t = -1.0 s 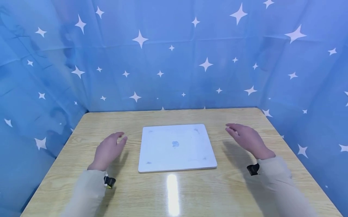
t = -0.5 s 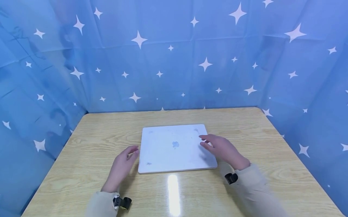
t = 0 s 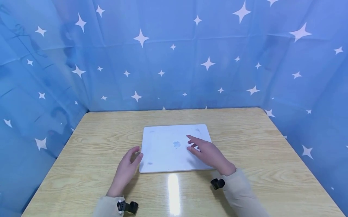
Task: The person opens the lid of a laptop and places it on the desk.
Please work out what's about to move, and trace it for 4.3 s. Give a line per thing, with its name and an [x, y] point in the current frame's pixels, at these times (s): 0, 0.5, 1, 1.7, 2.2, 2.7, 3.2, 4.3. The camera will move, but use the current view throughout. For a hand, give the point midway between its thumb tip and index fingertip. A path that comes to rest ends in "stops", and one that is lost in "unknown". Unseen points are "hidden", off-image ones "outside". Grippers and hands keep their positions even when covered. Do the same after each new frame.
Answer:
left hand: [144, 151] [145, 152] [147, 153] [151, 159] [151, 160] unknown
right hand: [191, 143] [189, 143] [186, 148] [182, 155] [180, 160] [179, 164] stops

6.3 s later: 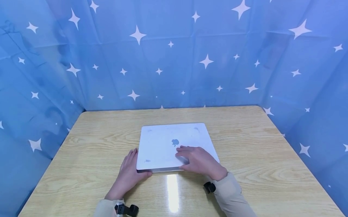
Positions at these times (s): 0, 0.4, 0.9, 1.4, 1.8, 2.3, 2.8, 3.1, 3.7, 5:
right hand: [182, 163] [182, 162] [183, 162] [183, 163] [182, 161] [183, 160] [184, 159] [183, 158] [183, 156] [182, 151]

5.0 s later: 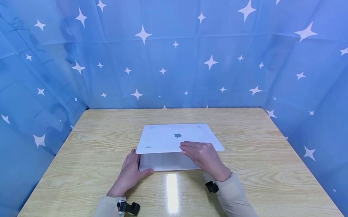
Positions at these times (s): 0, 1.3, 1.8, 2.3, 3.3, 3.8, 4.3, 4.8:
right hand: [185, 150] [185, 146] [185, 144] [185, 142] [186, 136] [185, 133] [185, 130] [185, 128]

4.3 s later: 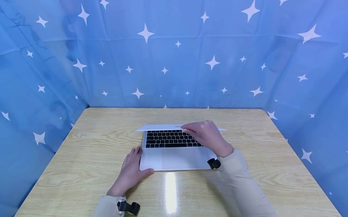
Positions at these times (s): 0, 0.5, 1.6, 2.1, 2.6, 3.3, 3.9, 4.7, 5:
silver laptop: [178, 144] [178, 143] [178, 142] [178, 141] [179, 140] [179, 139] [179, 137] [180, 135] [179, 134]
right hand: [187, 130] [187, 128] [186, 121] [186, 117] [186, 115] [186, 111] [187, 107] [186, 102] [185, 100]

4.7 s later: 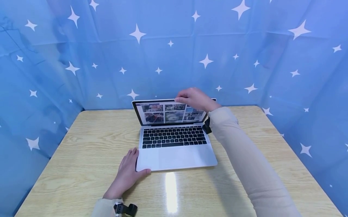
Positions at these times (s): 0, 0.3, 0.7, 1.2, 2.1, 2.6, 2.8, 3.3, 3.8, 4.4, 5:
right hand: [180, 102] [179, 99] [179, 98] [178, 96] [177, 91] [177, 90] [176, 90] [177, 89] stops

